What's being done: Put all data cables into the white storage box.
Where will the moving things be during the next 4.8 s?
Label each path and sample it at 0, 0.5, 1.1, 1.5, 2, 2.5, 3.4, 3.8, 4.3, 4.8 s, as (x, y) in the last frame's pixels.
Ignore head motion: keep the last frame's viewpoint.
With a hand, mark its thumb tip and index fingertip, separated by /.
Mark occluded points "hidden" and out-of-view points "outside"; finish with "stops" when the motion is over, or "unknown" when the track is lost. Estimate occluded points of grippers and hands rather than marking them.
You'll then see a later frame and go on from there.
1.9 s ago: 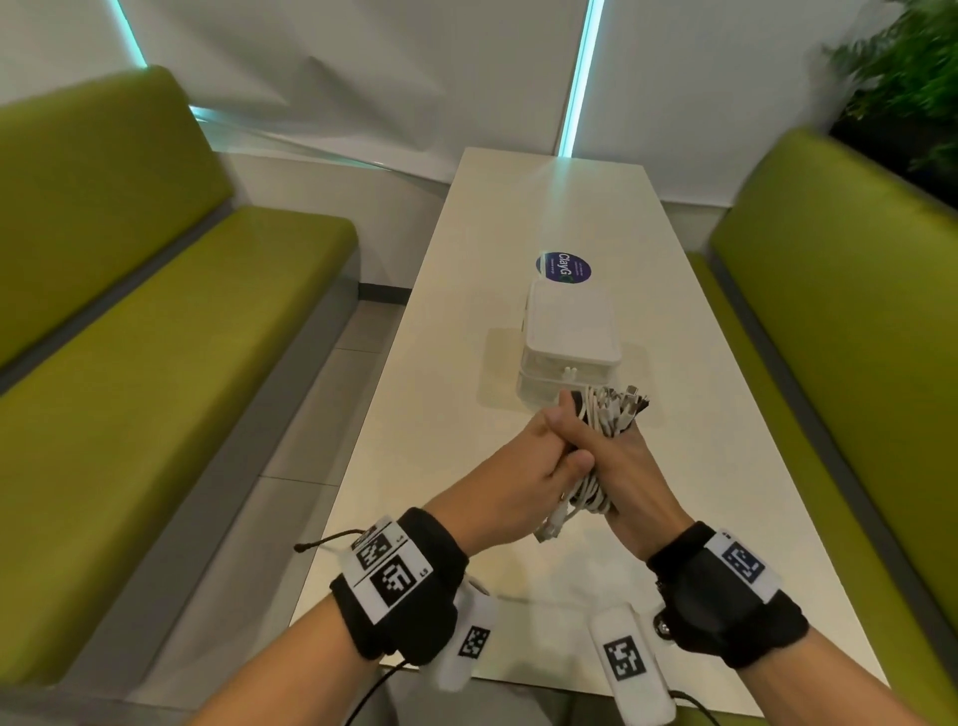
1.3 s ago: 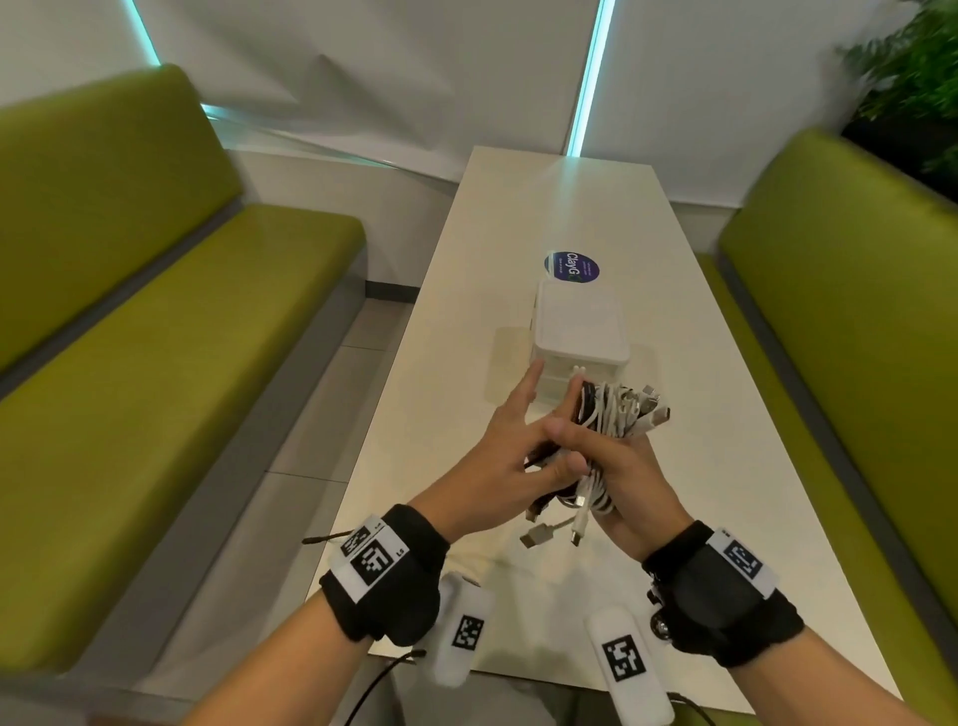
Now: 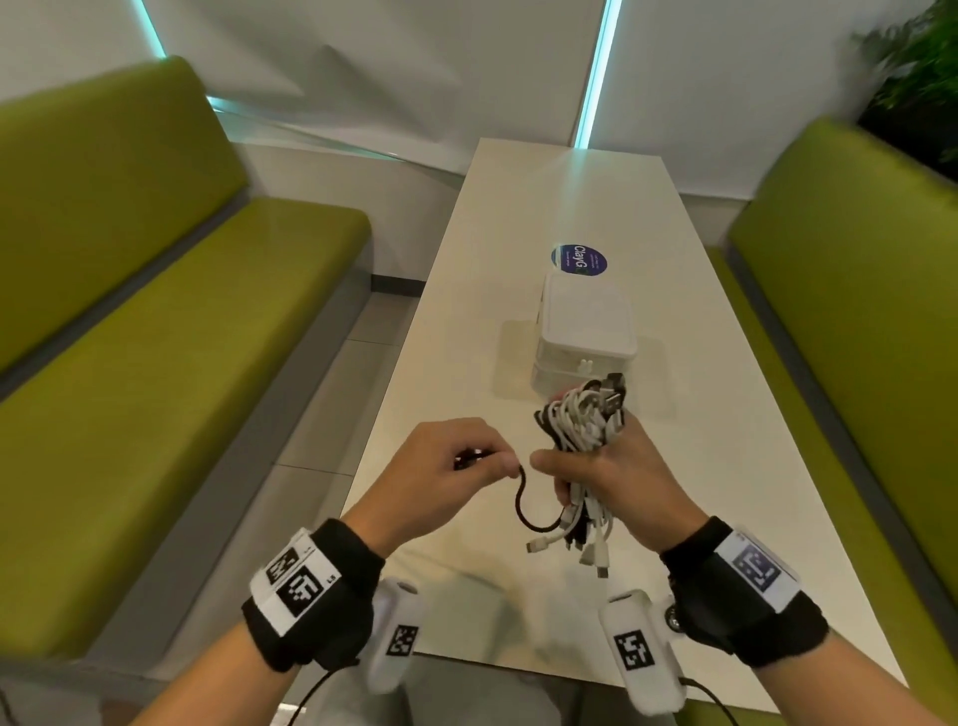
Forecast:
bundle of white and black data cables: (581, 457) (576, 458) (594, 464) (628, 460) (615, 477) (625, 494) (640, 431) (633, 399) (642, 519) (655, 521)
white storage box with clear drawers: (585, 331) (585, 331) (585, 331) (585, 331) (585, 331) (585, 331) (585, 331) (591, 326) (589, 416) (587, 461)
left hand: (514, 458)/(515, 478) (524, 430)/(502, 467) (503, 444)/(529, 411) (489, 454)/(510, 474) (581, 449)/(592, 463) (595, 465)/(597, 454) (579, 351)/(568, 328) (580, 340)/(543, 331) (570, 438)/(525, 415) (568, 536)/(546, 536)
right hand: (534, 458)/(553, 430) (528, 475)/(548, 407) (551, 458)/(564, 436) (583, 438)/(595, 415) (577, 448)/(587, 437) (577, 485)/(578, 451) (607, 426)/(622, 383) (607, 402)/(605, 372) (618, 531)/(613, 477) (631, 543)/(645, 445)

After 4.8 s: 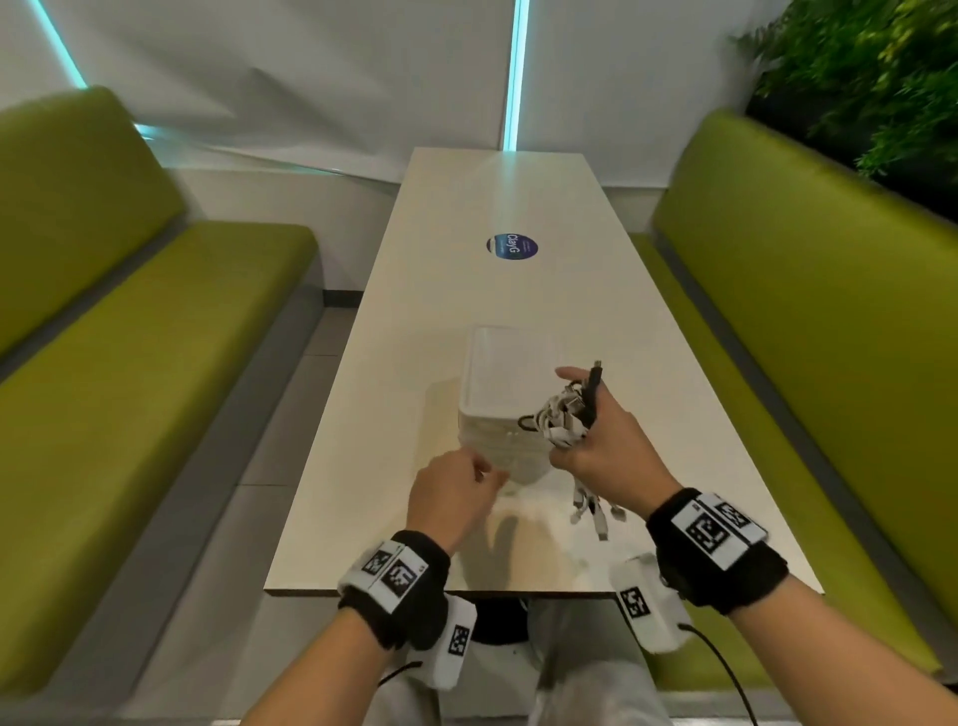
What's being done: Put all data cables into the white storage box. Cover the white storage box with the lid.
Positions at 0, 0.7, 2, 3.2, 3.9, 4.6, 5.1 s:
bundle of white and black data cables: (572, 431) (534, 367) (519, 448) (499, 459) (504, 460) (513, 477) (521, 472)
white storage box with clear drawers: (510, 389) (499, 370) (504, 371) (498, 362) stops
left hand: (507, 466)/(490, 472) (520, 446)/(506, 461) (483, 487)/(484, 471) (498, 494)/(478, 506) (494, 499)/(489, 504) (507, 487)/(529, 432) (501, 495)/(510, 451)
right hand: (554, 452)/(558, 369) (522, 388)/(536, 343) (508, 463)/(510, 421) (515, 478)/(507, 450) (532, 470)/(541, 452) (524, 470)/(526, 451) (529, 484)/(534, 457)

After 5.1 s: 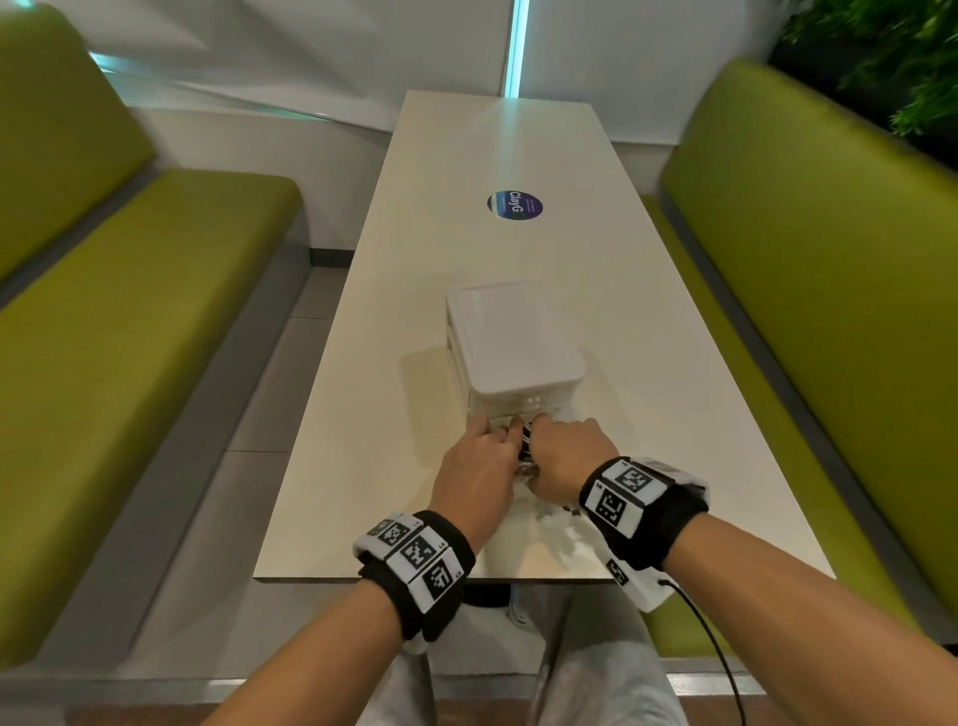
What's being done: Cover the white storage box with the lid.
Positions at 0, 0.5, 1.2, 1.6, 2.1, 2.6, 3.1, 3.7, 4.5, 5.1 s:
bundle of white and black data cables: (527, 454) (525, 435) (531, 425) (549, 476) (542, 421) (539, 472) (550, 479) (535, 417) (540, 414) (543, 427)
left hand: (506, 478)/(516, 431) (511, 457)/(528, 438) (516, 450)/(522, 436) (516, 454)/(527, 441) (514, 470)/(542, 422) (521, 463)/(532, 433) (518, 459)/(540, 428) (535, 477)/(542, 398) (528, 479)/(535, 399) (523, 465)/(529, 399)
right hand: (536, 467)/(541, 437) (518, 460)/(541, 432) (516, 462)/(547, 425) (512, 464)/(520, 457) (536, 446)/(559, 425) (515, 459)/(545, 417) (523, 469)/(521, 449) (528, 452)/(551, 397) (529, 451)/(566, 391) (525, 473)/(558, 383)

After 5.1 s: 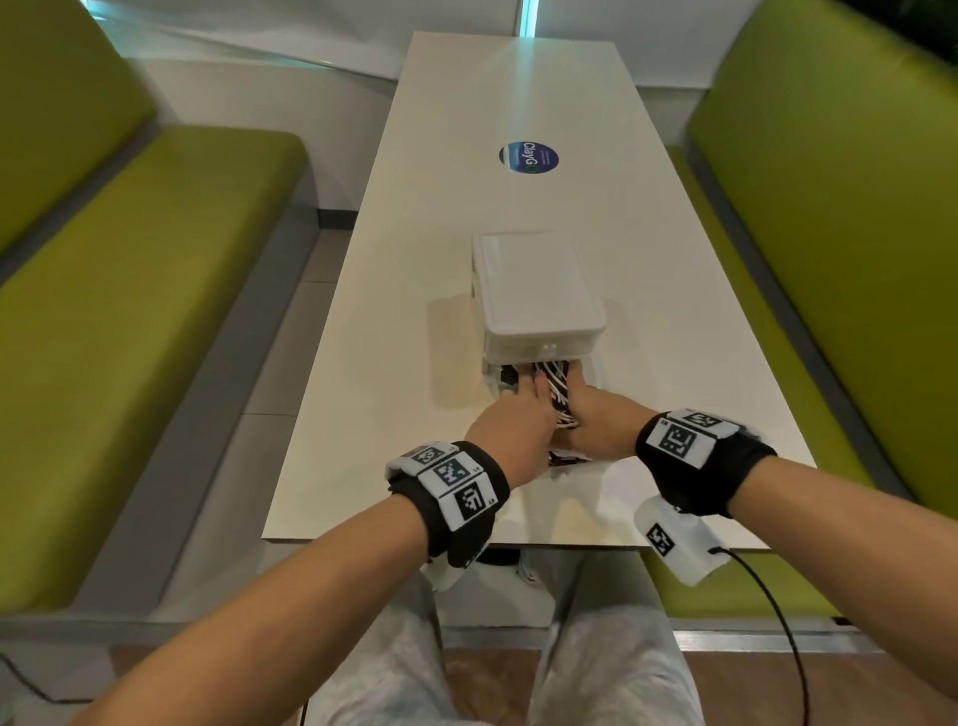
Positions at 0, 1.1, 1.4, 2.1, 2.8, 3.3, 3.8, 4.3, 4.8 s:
bundle of white and black data cables: (554, 392) (550, 393) (551, 392) (553, 398) (541, 404) (531, 385) (527, 382) (522, 388) (526, 376)
white storage box with clear drawers: (537, 296) (537, 296) (537, 296) (537, 296) (537, 296) (535, 278) stops
left hand: (532, 431)/(539, 364) (574, 447)/(550, 379) (555, 438)/(544, 376) (557, 456)/(543, 378) (527, 486)/(531, 337) (508, 454)/(514, 313) (515, 450)/(527, 306) (516, 449)/(515, 298) (519, 435)/(521, 309)
right hand: (534, 439)/(570, 347) (562, 439)/(555, 379) (577, 449)/(575, 406) (573, 460)/(556, 424) (581, 460)/(553, 414) (555, 447)/(546, 403) (529, 457)/(506, 372) (525, 460)/(500, 362) (537, 430)/(533, 377)

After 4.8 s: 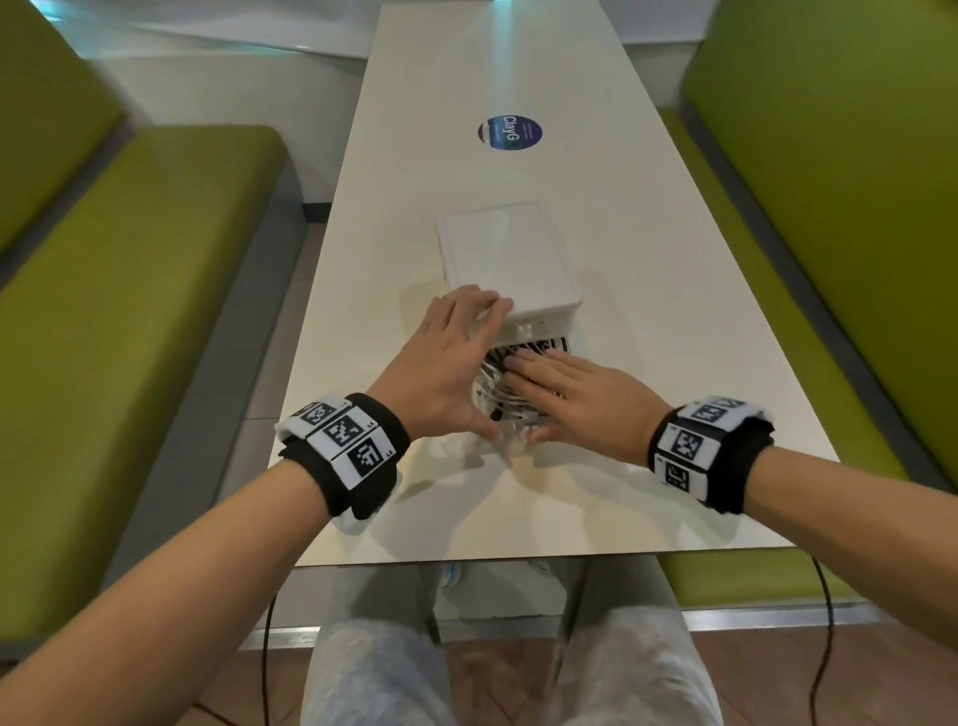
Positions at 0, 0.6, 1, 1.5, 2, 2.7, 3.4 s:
white storage box with clear drawers: (509, 271) (517, 278) (524, 285) (514, 283) (519, 285) (517, 300) (521, 296)
left hand: (507, 442)/(501, 305) (519, 418)/(503, 315) (500, 392)/(504, 315) (503, 394)/(501, 315) (495, 387)/(503, 315) (478, 382)/(449, 285) (500, 371)/(456, 282)
right hand: (526, 434)/(520, 376) (553, 406)/(555, 378) (557, 396)/(562, 388) (562, 386)/(553, 363) (534, 386)/(568, 318) (532, 378)/(570, 328) (546, 371)/(574, 325)

